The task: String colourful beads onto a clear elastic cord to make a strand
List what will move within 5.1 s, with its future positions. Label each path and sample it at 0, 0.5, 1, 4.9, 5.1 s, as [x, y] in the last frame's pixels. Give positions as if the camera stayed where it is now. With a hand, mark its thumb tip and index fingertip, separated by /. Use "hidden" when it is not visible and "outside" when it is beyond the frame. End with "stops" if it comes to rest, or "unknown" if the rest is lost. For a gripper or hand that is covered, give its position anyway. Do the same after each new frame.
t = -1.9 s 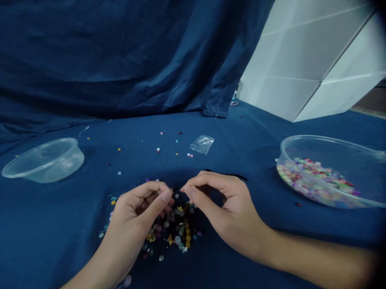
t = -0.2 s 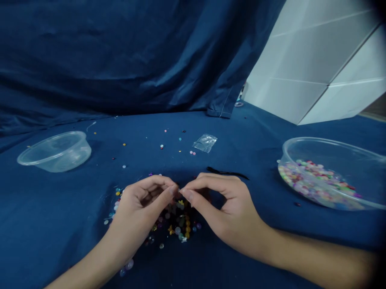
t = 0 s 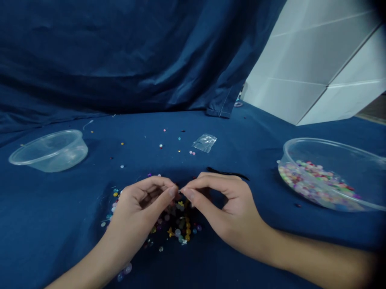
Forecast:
clear elastic cord strung with colourful beads: [183, 221] [182, 216] [182, 216] hidden [185, 239]
right hand: [186, 188]/[181, 198] [188, 186]/[182, 195] [190, 186]/[184, 195] [177, 186]/[179, 188] [181, 197]/[178, 198]

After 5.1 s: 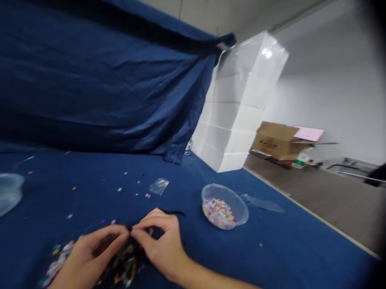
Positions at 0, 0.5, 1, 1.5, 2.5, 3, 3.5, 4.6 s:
clear elastic cord strung with colourful beads: [128, 265] [120, 264] [117, 262] [112, 264] [113, 265] [114, 265] [114, 264] [115, 267]
right hand: [130, 232]/[127, 233] [119, 238]/[125, 233] [123, 233]/[127, 231] [113, 269]/[113, 250] [120, 245]/[122, 237] [118, 243]/[124, 231] [119, 238]/[127, 228] [116, 249]/[120, 239]

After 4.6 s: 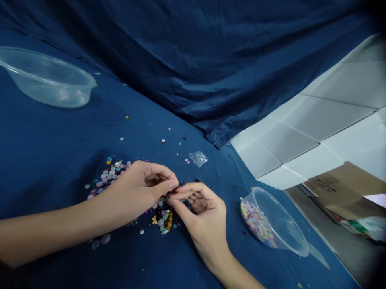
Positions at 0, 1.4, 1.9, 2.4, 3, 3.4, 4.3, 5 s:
right hand: [169, 199]/[178, 192] [173, 194]/[183, 185] [176, 192]/[187, 182] [180, 189]/[185, 182] [175, 197]/[179, 187] [172, 198]/[178, 186] [171, 197]/[178, 187] [171, 198]/[176, 191]

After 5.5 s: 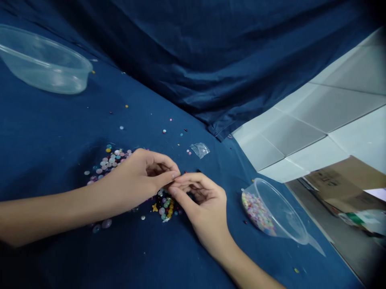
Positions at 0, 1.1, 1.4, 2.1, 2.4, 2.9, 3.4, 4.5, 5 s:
right hand: [171, 187]/[175, 182] [170, 187]/[174, 184] [169, 188]/[172, 186] [169, 189]/[172, 185] [169, 189]/[172, 185] [169, 189]/[172, 185] [167, 192]/[170, 188] [169, 192]/[171, 190] [177, 187]/[178, 187]

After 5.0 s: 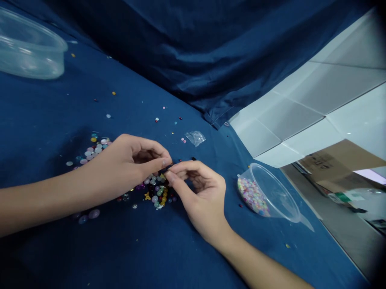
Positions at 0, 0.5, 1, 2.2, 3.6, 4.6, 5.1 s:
left hand: [176, 160]/[172, 166] [175, 160]/[170, 166] [177, 162]/[171, 167] [173, 168]/[176, 177] [174, 169]/[176, 177] [172, 168]/[175, 171] [176, 166]/[172, 170]
right hand: [168, 173]/[169, 173] [186, 168]/[185, 161] [194, 164]/[185, 162] [179, 172]/[165, 181] [179, 175]/[164, 184] [181, 174]/[168, 184] [194, 167]/[179, 172]

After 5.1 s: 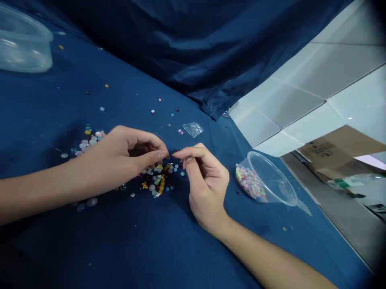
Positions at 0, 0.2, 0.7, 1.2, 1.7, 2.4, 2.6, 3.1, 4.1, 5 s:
clear elastic cord strung with colourful beads: [160, 178] [161, 177] [160, 176] [161, 175] [163, 174] [164, 170] [164, 169] [165, 171] [161, 168] [162, 156]
left hand: [171, 154]/[169, 159] [171, 155]/[168, 160] [169, 152]/[168, 160] [170, 148]/[167, 158] [171, 147]/[169, 155] [172, 141]/[167, 155] [171, 140]/[167, 153] [165, 138]/[164, 150] [163, 137]/[156, 150] [181, 159]/[194, 159]
right hand: [189, 154]/[174, 158] [188, 153]/[177, 154] [181, 154]/[178, 142] [177, 153]/[185, 145] [195, 150]/[193, 142] [204, 143]/[213, 132] [205, 144]/[212, 136] [206, 147]/[208, 148] [204, 151]/[190, 153] [221, 144]/[217, 140]

